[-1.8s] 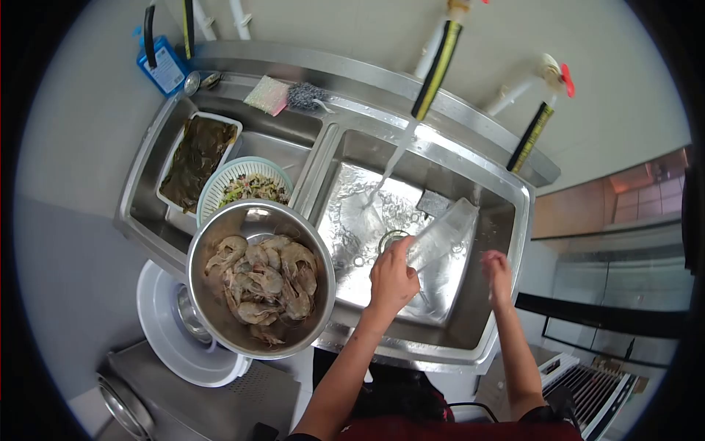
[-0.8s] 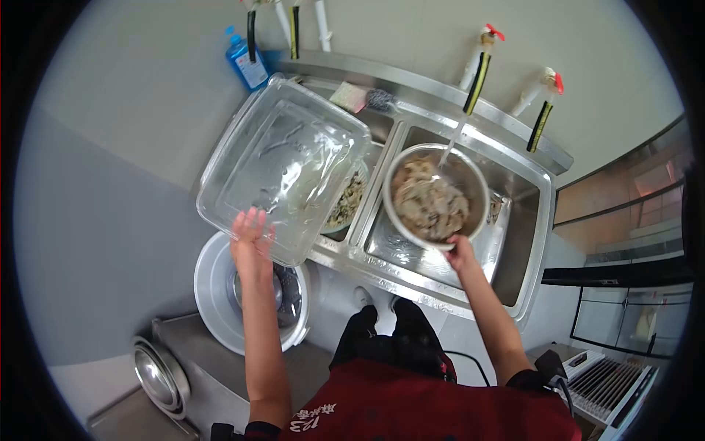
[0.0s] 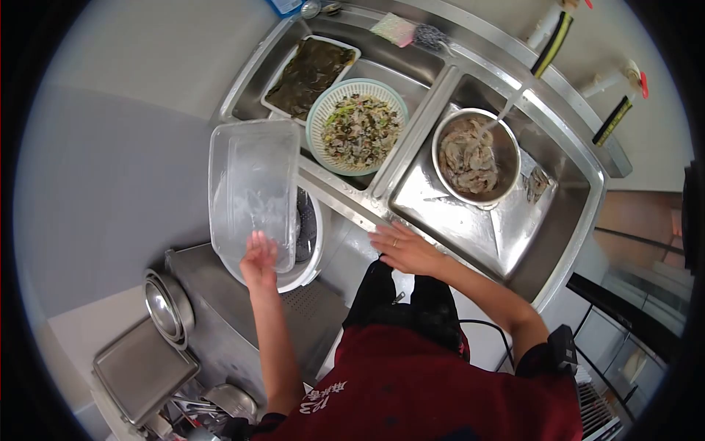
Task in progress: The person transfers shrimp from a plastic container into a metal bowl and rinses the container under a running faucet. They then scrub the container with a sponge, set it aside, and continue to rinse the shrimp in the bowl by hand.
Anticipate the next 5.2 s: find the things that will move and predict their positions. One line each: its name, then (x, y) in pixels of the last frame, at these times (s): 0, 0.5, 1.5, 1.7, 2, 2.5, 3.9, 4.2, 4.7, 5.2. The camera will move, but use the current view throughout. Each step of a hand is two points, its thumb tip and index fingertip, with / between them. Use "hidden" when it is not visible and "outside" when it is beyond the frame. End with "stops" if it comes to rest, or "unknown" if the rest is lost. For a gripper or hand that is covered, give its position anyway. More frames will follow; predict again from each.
clear plastic container: (254, 194) (256, 219) (348, 202) (354, 201) (372, 196) (375, 193) (380, 190) stops
silver scouring cloth: hidden hidden (531, 162) (530, 168) (551, 158) (449, 74) (446, 84) stops
left hand: (259, 252)/(249, 236) (248, 275)/(242, 260) (327, 168)/(329, 157) (327, 158)/(320, 149) (323, 181)/(322, 173) (314, 172)/(323, 167) (497, 204)/(500, 202) (460, 147)/(450, 136) stops
right hand: (389, 252)/(383, 235) (357, 122)/(359, 117) (522, 170)/(525, 161) (528, 164)/(530, 161) (564, 162)/(561, 165) (476, 78)/(476, 80) (502, 184)/(505, 188) (493, 164)/(499, 157) (477, 148)/(482, 150) (515, 151)/(515, 147)

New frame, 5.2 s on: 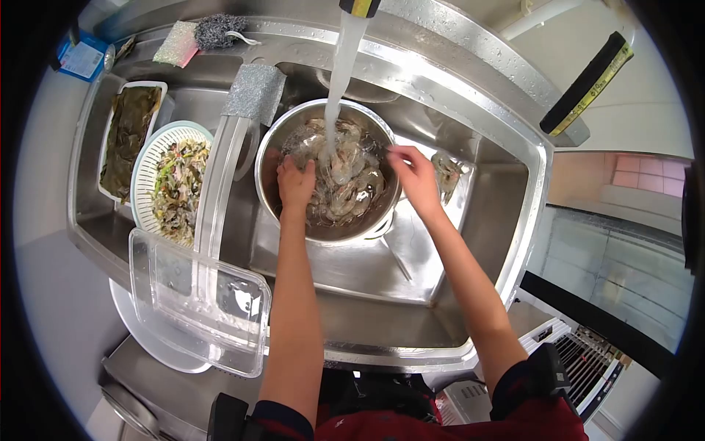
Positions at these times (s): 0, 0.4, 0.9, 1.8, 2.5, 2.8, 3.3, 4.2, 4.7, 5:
round metal bowl: (328, 172) (328, 172) (328, 172) (328, 172) (328, 172) (328, 172) (328, 172) (328, 172) (331, 170) (339, 192)
clump of raw shrimp: (336, 171) (337, 169) (337, 169) (337, 169) (337, 169) (329, 174) (333, 172) (310, 184) (310, 184) (324, 198)
left hand: (310, 162)/(290, 155) (320, 170)/(308, 160) (358, 282)/(357, 269) (312, 331)/(313, 321) (314, 330)/(316, 321) (312, 330)/(314, 320) (310, 328)/(311, 317) stops
right hand: (393, 158)/(393, 149) (449, 208)/(448, 205) (351, 249)/(352, 251) (334, 216)/(335, 214) (379, 201)/(381, 197) (325, 163)/(353, 139) (336, 162)/(352, 157) (342, 162)/(351, 158) (363, 218)/(363, 219) (376, 239)/(378, 233)

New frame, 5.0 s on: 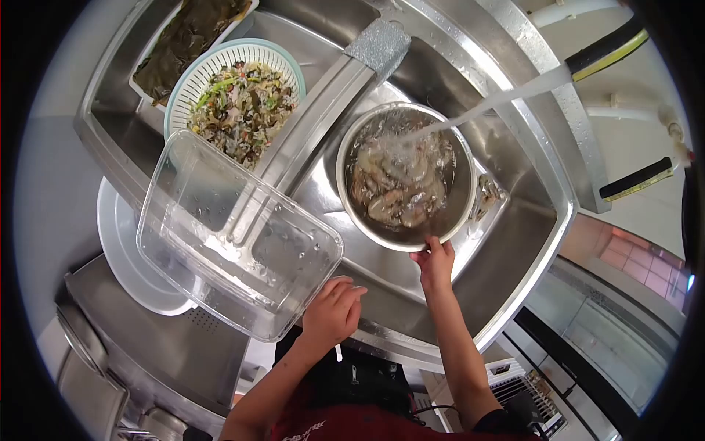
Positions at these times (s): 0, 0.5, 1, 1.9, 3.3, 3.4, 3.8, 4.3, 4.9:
round metal bowl: (407, 176) (397, 162) stops
clump of raw shrimp: (401, 176) (394, 161) (389, 159) (391, 155) (384, 191) (385, 195) (394, 196) (391, 160) (391, 160)
right hand: (430, 231)/(430, 226) (427, 227)/(421, 235) (414, 153)/(418, 161) (427, 158)/(431, 161) (387, 230)/(379, 208) (389, 238)/(380, 216) (388, 231)/(383, 203) (410, 244)/(416, 223) (419, 217)/(421, 208)

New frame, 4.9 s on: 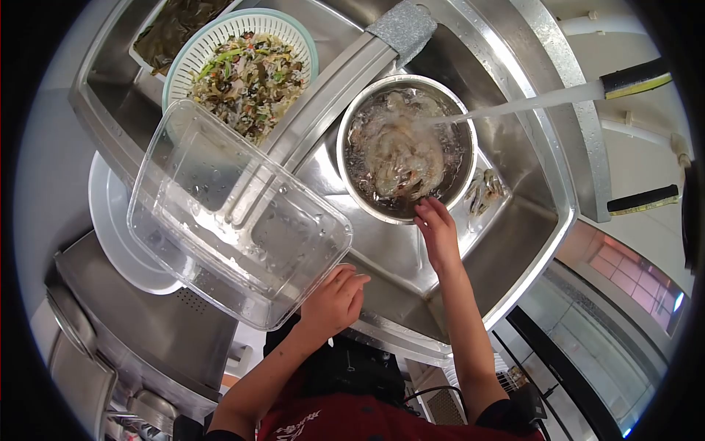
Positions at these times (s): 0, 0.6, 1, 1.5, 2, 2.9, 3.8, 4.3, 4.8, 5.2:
right hand: (427, 208)/(428, 198) (435, 180)/(423, 176) (445, 204)/(433, 196) (458, 119)/(443, 109) (454, 167)/(450, 163) (450, 207)/(453, 199) (442, 204)/(446, 195) (443, 204)/(444, 194) (420, 155)/(436, 145) (422, 154)/(433, 148)

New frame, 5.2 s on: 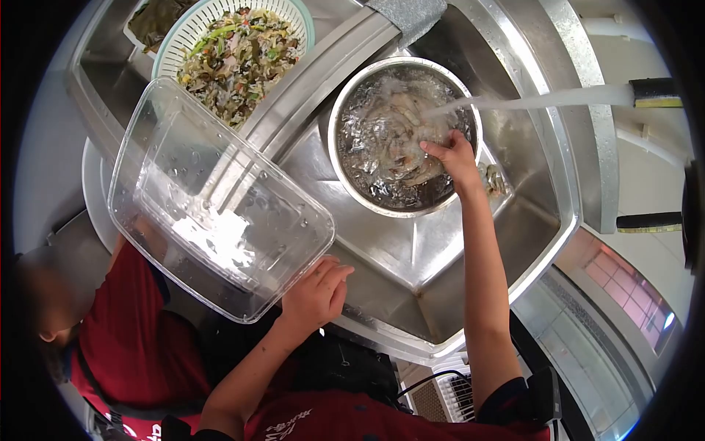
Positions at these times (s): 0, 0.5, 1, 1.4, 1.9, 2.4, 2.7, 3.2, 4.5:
clump of raw shrimp: (403, 139) (402, 141) (403, 134) (407, 132) (407, 132) (406, 136) (413, 144) (413, 144) (417, 151)
right hand: (422, 143)/(435, 138) (434, 144)/(449, 131) (424, 168)/(420, 151) (426, 190)/(429, 178) (446, 183)/(444, 176) (418, 161)/(418, 160) (431, 164)/(431, 165) (454, 177)/(451, 173) (440, 176)/(428, 169)

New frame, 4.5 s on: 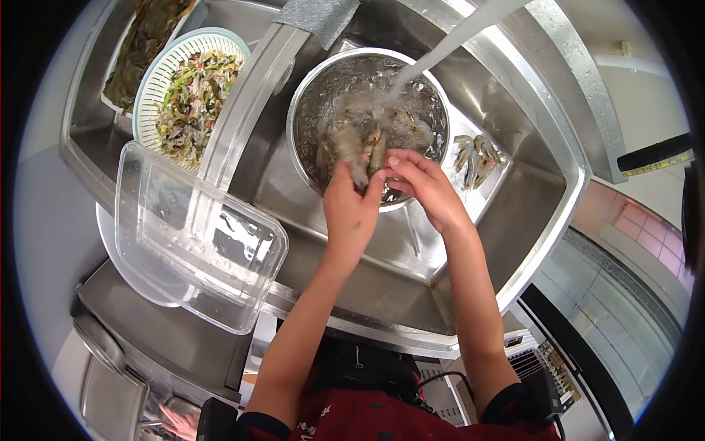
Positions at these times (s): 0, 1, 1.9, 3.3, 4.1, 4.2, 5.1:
clump of raw shrimp: (363, 141) (369, 121) (367, 117) (361, 116) (366, 106) (367, 106) (358, 110)
left hand: (379, 171)/(362, 155) (349, 116)/(348, 119) (344, 108)/(350, 110) (335, 120)/(332, 119) (369, 106)/(359, 112) (373, 108)/(358, 112) (367, 117)/(365, 124)
right hand: (395, 160)/(387, 156) (407, 130)/(400, 133) (404, 108)/(396, 111) (389, 116)/(382, 119) (382, 124)/(388, 111) (384, 124)/(390, 110) (370, 133)/(376, 111)

